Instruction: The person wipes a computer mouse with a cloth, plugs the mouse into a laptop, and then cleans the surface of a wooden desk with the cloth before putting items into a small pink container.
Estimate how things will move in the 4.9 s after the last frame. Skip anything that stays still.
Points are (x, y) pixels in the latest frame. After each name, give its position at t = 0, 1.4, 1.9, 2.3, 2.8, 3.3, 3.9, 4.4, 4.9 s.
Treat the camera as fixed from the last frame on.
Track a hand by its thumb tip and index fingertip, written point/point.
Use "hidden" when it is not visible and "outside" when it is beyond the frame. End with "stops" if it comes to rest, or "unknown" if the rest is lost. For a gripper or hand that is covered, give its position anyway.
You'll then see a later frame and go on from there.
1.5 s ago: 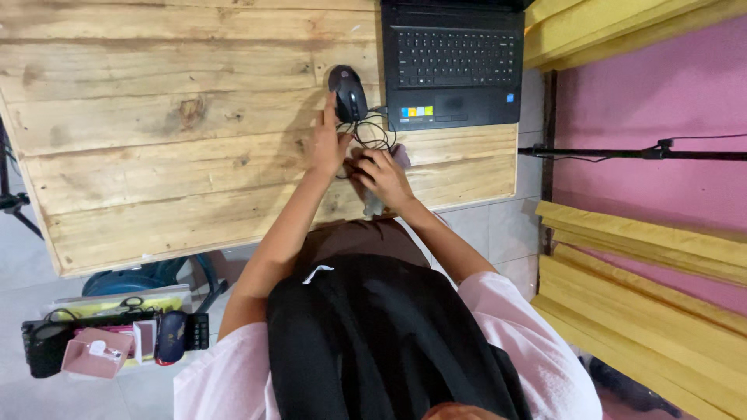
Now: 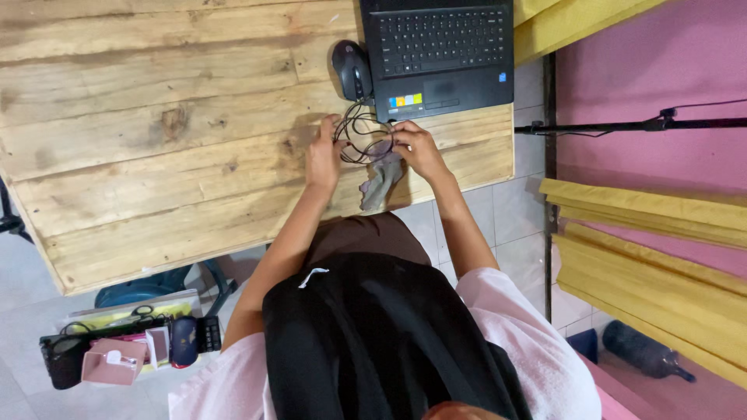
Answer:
gray cleaning cloth: (381, 178) (381, 178) (381, 178) (381, 178) (392, 179) (372, 187) (377, 189) (377, 189) (358, 202)
left hand: (342, 144)/(336, 121) (355, 150)/(360, 115) (361, 113)/(339, 75) (356, 94)/(344, 53) (353, 141)/(346, 108) (357, 153)/(361, 131) (357, 160)/(357, 140) (361, 164)/(365, 145) (354, 159)/(358, 145)
right hand: (395, 149)/(387, 136) (411, 144)/(403, 125) (375, 163)/(374, 148) (378, 162)/(376, 150) (392, 174)/(413, 147) (379, 185)/(375, 168) (395, 164)/(395, 156) (396, 161)/(398, 154) (366, 201)/(357, 201)

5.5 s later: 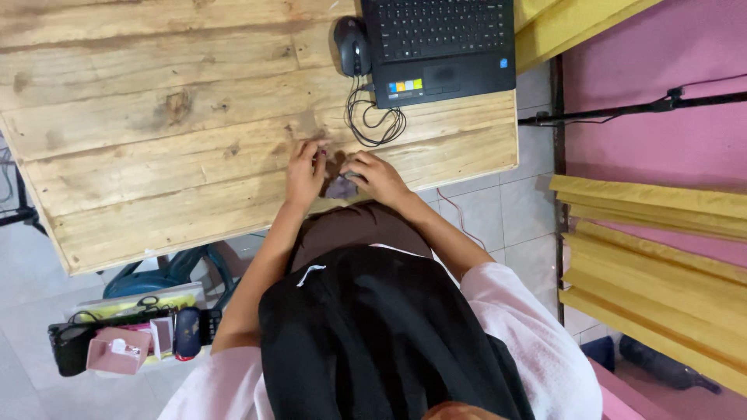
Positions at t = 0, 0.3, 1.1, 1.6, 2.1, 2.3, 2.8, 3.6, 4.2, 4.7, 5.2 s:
gray cleaning cloth: (338, 182) (327, 173) (292, 168) (154, 230) (132, 228) (140, 174) (148, 209) (189, 177) (204, 124) (168, 1) (133, 56)
left hand: (322, 153)/(328, 141) (309, 158)/(310, 145) (262, 187)/(257, 168) (148, 262)/(133, 250) (69, 306)/(58, 294) (79, 289)/(74, 279) (120, 331)/(124, 321) (111, 241)/(103, 227) (191, 175)/(181, 150) (200, 173)/(168, 143) (193, 174)/(164, 143)
right hand: (348, 181)/(342, 171) (338, 165)/(332, 150) (299, 182)/(280, 155) (174, 234)/(136, 220) (163, 193)/(138, 184) (162, 160)/(143, 146) (170, 206)/(141, 192) (193, 181)/(173, 153) (208, 135)/(196, 101) outside (145, 69)/(130, 24)

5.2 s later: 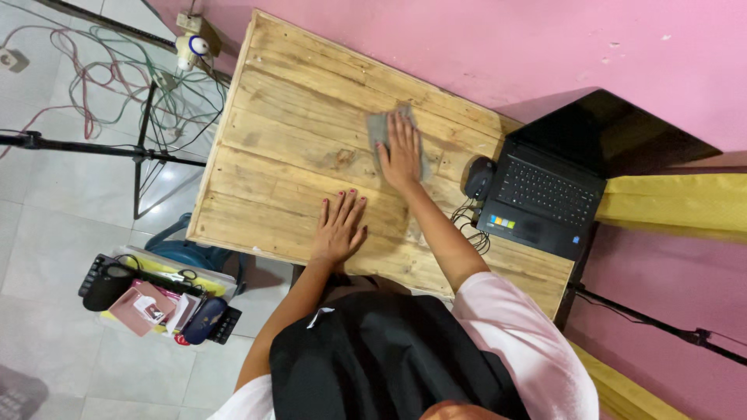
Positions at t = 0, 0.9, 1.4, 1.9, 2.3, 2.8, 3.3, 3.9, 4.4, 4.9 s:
gray cleaning cloth: (394, 141) (367, 118) (253, 132) (300, 226) (401, 228) (390, 242) (425, 271) stops
left hand: (364, 228)/(362, 197) (363, 229)/(360, 199) (363, 240)/(356, 215) (322, 298)/(328, 292) (321, 278)/(311, 254) (305, 306)/(307, 286) (291, 348)/(291, 333) (297, 379)/(294, 364) (289, 388)/(287, 375) (233, 383)/(228, 376)
right hand: (378, 142)/(393, 113) (344, 115)/(363, 87) (224, 153)/(215, 116) (281, 263)/(265, 238) (376, 247)/(389, 222) (367, 276)/(362, 254) (323, 306)/(310, 296) (295, 348)/(281, 348) (288, 353)/(278, 353) (254, 340)/(250, 336)

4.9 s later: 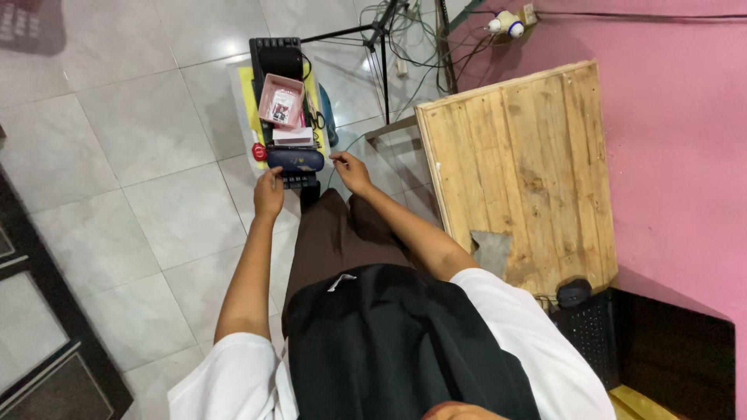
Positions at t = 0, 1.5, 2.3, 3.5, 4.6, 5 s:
small pink container: (281, 100) (331, 85) (536, 197) (554, 214) stops
small plastic packet of photos: (281, 107) (326, 89) (540, 210) (549, 224) (546, 206) (553, 217)
left hand: (281, 173)/(280, 164) (307, 113)/(305, 94) (512, 223)/(528, 205) (537, 246)/(558, 224) (529, 196)/(540, 179) (551, 251)/(570, 239)
right hand: (334, 160)/(330, 153) (348, 121)/(353, 97) (550, 223)/(556, 211) (551, 216)/(562, 217) (541, 262)/(543, 257) (521, 274)/(528, 267)

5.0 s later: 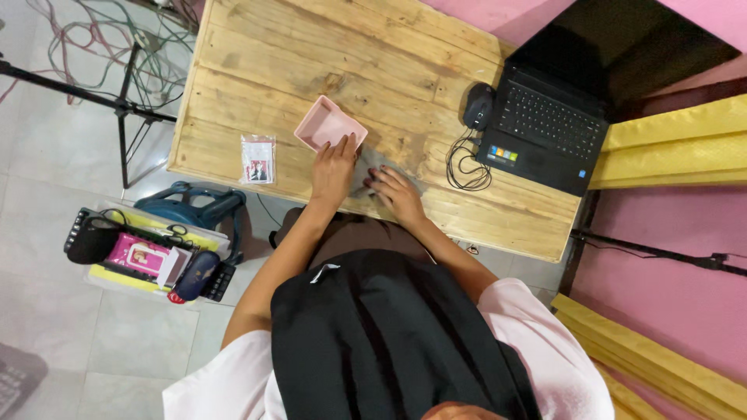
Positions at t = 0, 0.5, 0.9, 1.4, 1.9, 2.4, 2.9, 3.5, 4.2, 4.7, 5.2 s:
gray cleaning cloth: (378, 177) (334, 127) (325, 126) (334, 119) (330, 126) (349, 130) (345, 141) (340, 136) (323, 156) (350, 164) (358, 127)
small pink container: (330, 127) (341, 126) (337, 139) (330, 137) (339, 167) (345, 162) (341, 181) (339, 168) (356, 145) (324, 149) (327, 162)
left hand: (355, 158)/(353, 134) (333, 144)/(335, 127) (332, 151)/(335, 135) (341, 152)/(341, 130) (342, 161)/(340, 151) (341, 178)/(335, 172) (336, 161)/(342, 148) (325, 163)/(334, 170) (327, 169)/(328, 160) (288, 171)/(304, 173) (304, 163)/(318, 148)
right hand: (376, 192)/(371, 183) (353, 155)/(351, 131) (342, 133)/(340, 102) (353, 120)/(344, 105) (355, 126)/(334, 119) (364, 120)/(348, 114) (371, 131)/(359, 140) (374, 144)/(354, 129) (351, 180)/(330, 161) (371, 148)/(353, 140) (379, 135)/(377, 111)

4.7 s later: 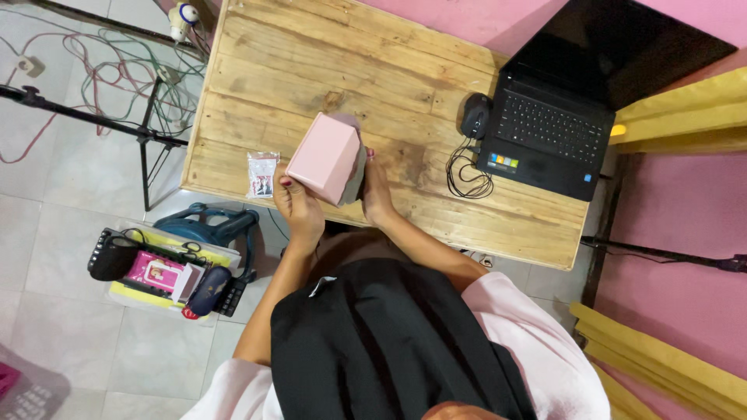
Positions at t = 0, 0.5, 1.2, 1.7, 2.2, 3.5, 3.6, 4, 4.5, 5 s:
gray cleaning cloth: (356, 173) (363, 137) (313, 172) (311, 161) (311, 152) (351, 149) (329, 159) (326, 187) (340, 139) (327, 167)
small pink container: (326, 157) (328, 170) (342, 141) (340, 131) (322, 127) (355, 118) (344, 126) (332, 146) (318, 159) (339, 154)
left hand: (288, 179)/(304, 180) (301, 170)/(316, 156) (311, 169)/(314, 164) (301, 162)/(300, 145) (282, 162)/(291, 151) (302, 160)/(299, 141) (309, 164)/(320, 146) (315, 167)/(313, 147) (306, 168)/(285, 137) (313, 176)/(307, 145)
right hand: (371, 155)/(354, 148) (377, 143)/(376, 120) (339, 183)/(323, 165) (327, 191)/(326, 148) (318, 191)/(323, 140) (358, 155)/(362, 145) (350, 168)/(349, 159) (340, 203)/(338, 190) (348, 151)/(350, 135) (326, 179)/(326, 165)

